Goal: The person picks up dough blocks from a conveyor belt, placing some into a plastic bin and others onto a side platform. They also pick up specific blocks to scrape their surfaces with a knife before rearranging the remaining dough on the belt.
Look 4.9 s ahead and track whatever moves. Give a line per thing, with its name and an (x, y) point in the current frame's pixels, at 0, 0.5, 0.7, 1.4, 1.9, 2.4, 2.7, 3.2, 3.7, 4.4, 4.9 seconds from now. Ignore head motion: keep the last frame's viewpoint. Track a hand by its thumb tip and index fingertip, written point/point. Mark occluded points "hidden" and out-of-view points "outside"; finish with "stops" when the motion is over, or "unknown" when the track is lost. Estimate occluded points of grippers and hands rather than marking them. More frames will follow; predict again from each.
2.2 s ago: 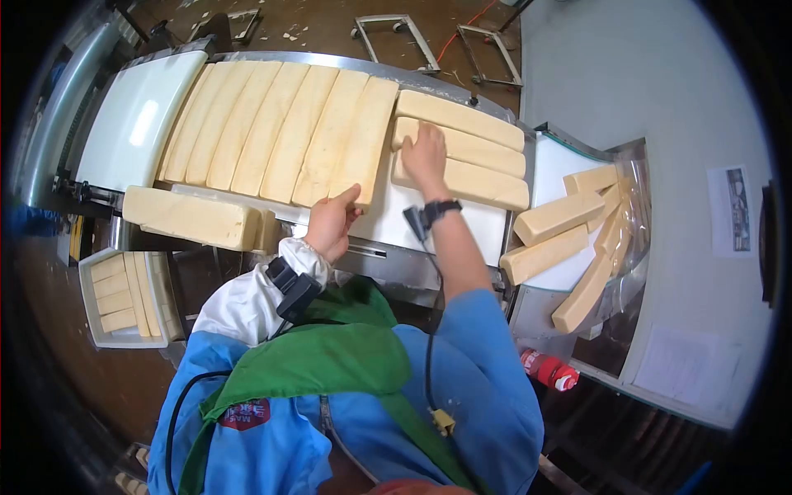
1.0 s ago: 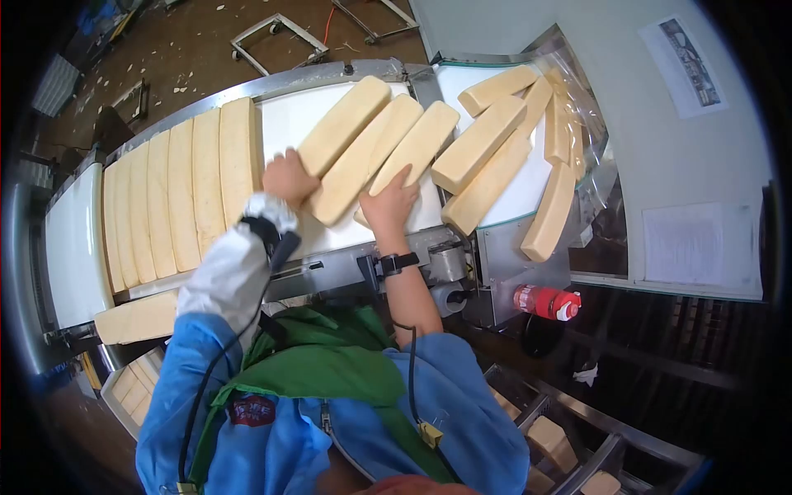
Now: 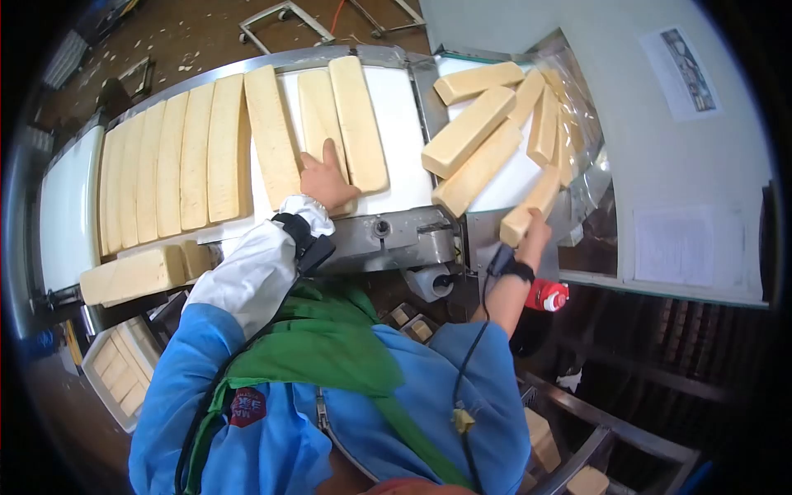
long pale dough block: (272, 136) (272, 136) (272, 136) (241, 135) (223, 146) stops
long pale dough block: (322, 130) (297, 126) (303, 124) (258, 136) stops
long pale dough block: (358, 124) (358, 124) (329, 116) (309, 121) (289, 127) stops
long pale dough block: (469, 130) (469, 130) (469, 130) (469, 130) (443, 129) (346, 132) (357, 114) (342, 103) (315, 112) (277, 129) (277, 129)
long pale dough block: (479, 167) (479, 167) (479, 167) (479, 167) (479, 167) (472, 139) (462, 148) (455, 132) (481, 127) (438, 122) (438, 122)
short pale dough block: (532, 204) (534, 228) stops
long pale dough block: (478, 83) (478, 83) (478, 83) (478, 83) (478, 83) (478, 83) (478, 83) (478, 83) (478, 83) (347, 135) (345, 131)
left hand: (351, 189)/(321, 143) (282, 157)/(300, 142) (284, 173)/(291, 163) (248, 205)/(246, 192) (270, 201)/(268, 183) (361, 165)/(363, 175) (317, 158)/(322, 160) (346, 166)/(328, 130) (334, 178)/(338, 154) (308, 194)/(313, 177) (269, 206)/(270, 178)
right hand: (529, 210)/(531, 214) (480, 185)/(505, 180) (347, 173)/(368, 142) (311, 144)/(312, 141) (423, 148)/(457, 139) (426, 166)/(467, 152) (462, 167)/(491, 159) (439, 159)/(475, 142) (498, 113)/(521, 96) (357, 159)/(366, 129) (366, 159)/(365, 154)

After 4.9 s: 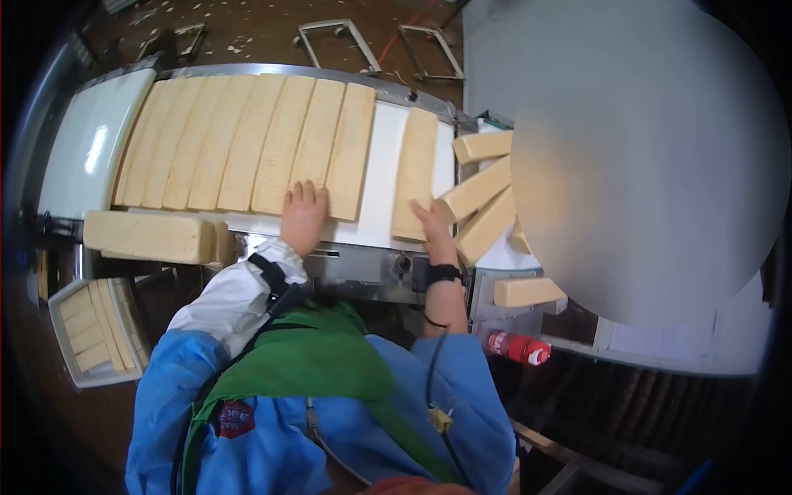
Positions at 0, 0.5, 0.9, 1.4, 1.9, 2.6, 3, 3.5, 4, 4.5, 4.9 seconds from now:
long pale dough block: (479, 188) (479, 188) (479, 188) (479, 188) (470, 170) (382, 168) (379, 161) stops
long pale dough block: (415, 173) (314, 149) (314, 149) (314, 149) (314, 149) (314, 149) (314, 149) (314, 149) (314, 149) (314, 149) hidden
long pale dough block: (485, 146) (485, 146) (492, 131) (591, 157) (558, 241) (558, 241) (558, 241) (558, 241) (558, 241) (558, 241) (533, 229)
long pale dough block: hidden (537, 204) (537, 204) (537, 204) (537, 204) (537, 204) (537, 204) (537, 204) (537, 204) (472, 202) (375, 167)
long pale dough block: (486, 225) (486, 225) (486, 225) (486, 225) (486, 225) (486, 225) (455, 180) (441, 174) (402, 161) stops
left hand: (314, 216)/(323, 190) (313, 212)/(325, 194) (311, 213)/(319, 193) (301, 214)/(311, 194) (299, 208)/(305, 198) (281, 207)/(285, 188) (278, 208)/(283, 190) (289, 217)/(298, 196) (309, 219)/(315, 200) (381, 218)/(380, 197) (396, 204)/(386, 158)
right hand: (412, 200)/(409, 194) (439, 145)/(449, 135) (457, 130)/(454, 115) (612, 185)/(630, 206) (444, 194)/(464, 192) (397, 193)/(395, 182) (404, 194)/(422, 179) (412, 217)/(448, 204) (393, 193)/(396, 184) (463, 189)/(482, 186) (504, 225)/(528, 241)

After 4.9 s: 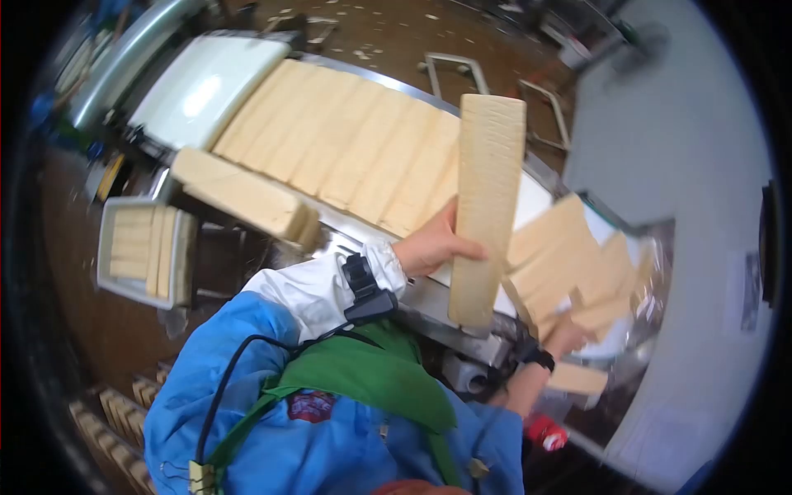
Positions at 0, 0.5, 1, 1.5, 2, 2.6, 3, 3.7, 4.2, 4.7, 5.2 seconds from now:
long pale dough block: (596, 317) (568, 244) (158, 142) (113, 187) (91, 227) (125, 233) (142, 227) hidden hidden hidden hidden
long pale dough block: (485, 210) (165, 221) (143, 250) (163, 215) (163, 215) (163, 215) (163, 215) hidden hidden hidden hidden
long pale dough block: (581, 263) (581, 263) (581, 263) (581, 263) (581, 263) (581, 263) (581, 263) (581, 263) (504, 198) (455, 189) (433, 179)
long pale dough block: hidden hidden hidden hidden hidden hidden hidden (488, 222) (489, 201) stops
long pale dough block: hidden hidden hidden hidden hidden hidden hidden (531, 261) (542, 242) (515, 218) (525, 218)
left hand: (488, 251)/(490, 205) (145, 232)/(172, 210) (135, 247)/(140, 242) (154, 244)/(148, 252) (138, 268)/(130, 270) (158, 233)/(159, 243) (172, 242)/(173, 243) (331, 281)/(351, 263) (468, 232)/(468, 196) (425, 215)/(441, 220) (454, 249)/(454, 246)
right hand: (571, 305)/(587, 327) (570, 288)/(573, 269) (190, 209)/(204, 192) (116, 239)/(142, 204) (119, 241)/(129, 220) (157, 255)/(153, 247) (137, 252)/(130, 243) (469, 234)/(513, 241) (503, 265)/(538, 271) (505, 243)/(520, 235) (506, 252)/(528, 252)

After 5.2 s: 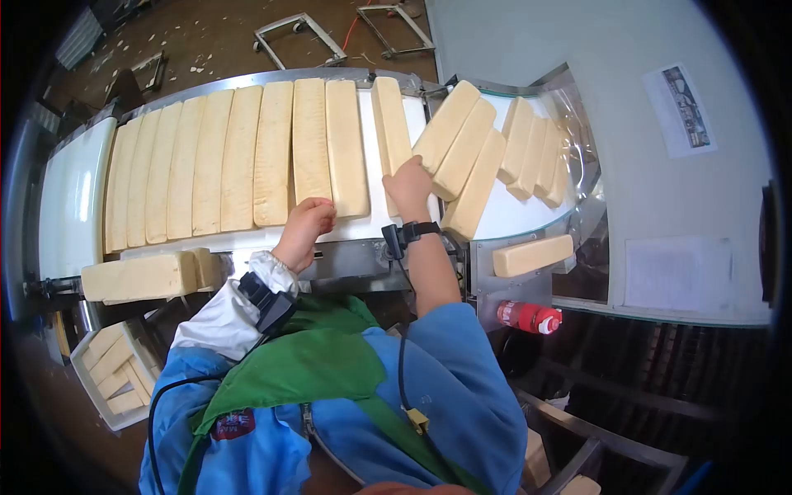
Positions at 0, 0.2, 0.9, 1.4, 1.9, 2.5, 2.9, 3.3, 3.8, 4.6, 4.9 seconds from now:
long pale dough block: (346, 148) (346, 148) (346, 148) (346, 148) (299, 150) (255, 158) (255, 158) (255, 158) hidden hidden hidden
long pale dough block: (394, 136) (385, 154) (227, 177) (171, 216) (123, 287) (88, 342) (83, 366) (89, 375) (102, 400) (126, 371) (137, 358)
long pale dough block: (445, 126) (445, 126) (432, 127) (386, 147) (353, 156) (297, 153) (288, 162) (232, 158) stops
left hand: (331, 207)/(332, 204) (355, 175)/(357, 175) (255, 252)/(269, 205) (231, 296)/(230, 229) (174, 343)/(142, 240) (131, 382)/(92, 289) (115, 395)/(78, 315) (117, 402)/(80, 336) (125, 414)/(99, 373) (128, 369)/(130, 367) (147, 353)/(145, 354)
right hand: (393, 176)/(416, 165) (387, 172)/(386, 163) (397, 169)/(421, 142) (371, 203)/(395, 172) (286, 209)/(292, 177) (299, 202)/(330, 170) (313, 183)/(307, 184) (228, 198)/(225, 170) (196, 230)/(175, 219) (270, 198)/(279, 182) (270, 218)/(281, 204)

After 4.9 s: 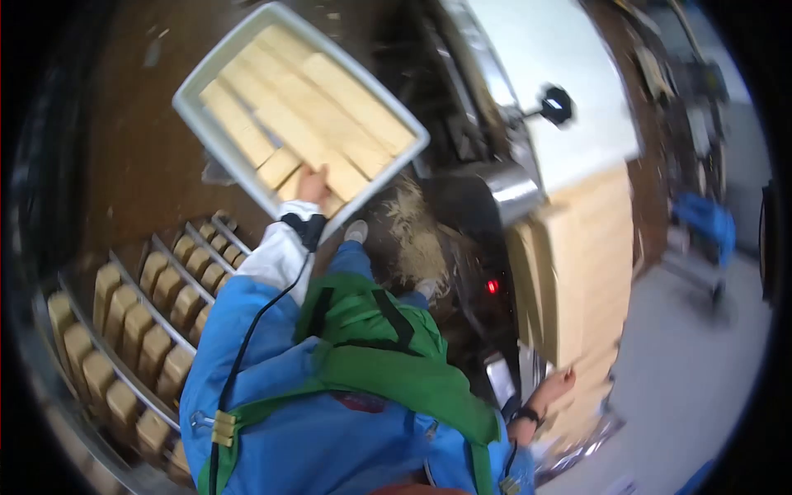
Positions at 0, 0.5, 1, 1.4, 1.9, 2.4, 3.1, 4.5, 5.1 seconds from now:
long pale dough block: (579, 344) (579, 344) (579, 344) (581, 313) (596, 336) (607, 358) (615, 360) (617, 370) (617, 370)
long pale dough block: hidden (595, 372) (595, 374) (597, 396) (599, 401) (619, 387) stops
long pale dough block: (572, 422) (572, 422) (572, 422) (572, 422) (572, 422) (592, 381) (583, 382) (606, 401) (616, 406)
left hand: (324, 164)/(316, 154) (409, 295)/(408, 294) (557, 410)/(571, 394) (565, 387)/(590, 365) (583, 371)/(580, 368) (569, 375)/(565, 373) (571, 387)/(588, 375) (586, 396)/(581, 390) (575, 370)/(572, 367)
right hand: (567, 368)/(572, 368) (577, 389)/(582, 393) (582, 375)/(604, 373) (578, 394)/(593, 399) (578, 391)/(581, 386) (594, 377)/(595, 376) (579, 398)/(592, 399) (582, 415)/(588, 403) (565, 407)/(580, 410)

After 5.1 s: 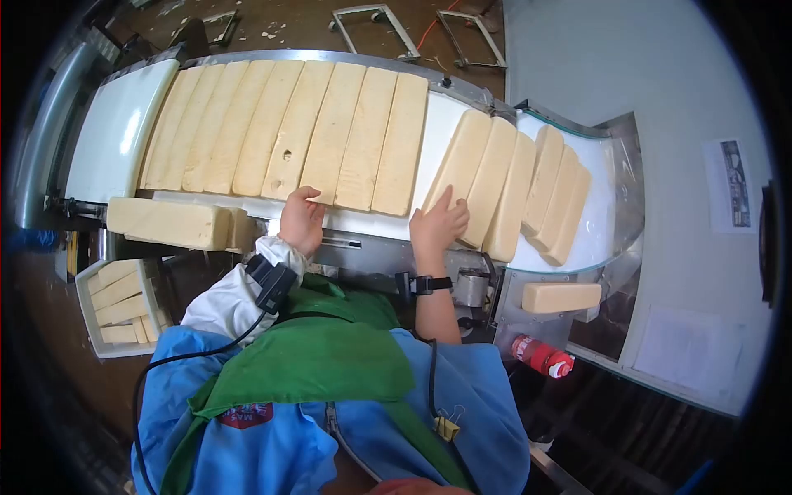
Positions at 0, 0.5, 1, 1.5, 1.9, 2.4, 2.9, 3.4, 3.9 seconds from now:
long pale dough block: (298, 130) (290, 130) (286, 126) (261, 126) stops
long pale dough block: (457, 161) (446, 161) (420, 144) (395, 144) stops
long pale dough block: (489, 179) (489, 179) (489, 179) (472, 169) (459, 167) (459, 167) (442, 162) (440, 154) (434, 152)
long pale dough block: (511, 196) (511, 196) (511, 196) (511, 196) (507, 193) (495, 172) (477, 168) (473, 163) (480, 173)
left hand: (313, 190)/(313, 192) (291, 193)/(289, 194) (283, 188)/(277, 187) (311, 207)/(312, 209) (354, 219)/(354, 222) (364, 221)/(365, 223) (418, 233)/(419, 227) (429, 225)/(425, 218) (445, 216)/(426, 170)
right hand: (429, 208)/(451, 185) (425, 212)/(459, 191) (425, 178)/(427, 175) (453, 215)/(488, 207) (475, 227)/(505, 215) (464, 208)/(499, 197) (462, 201)/(460, 194) (469, 193)/(478, 189) (455, 220)/(488, 204)

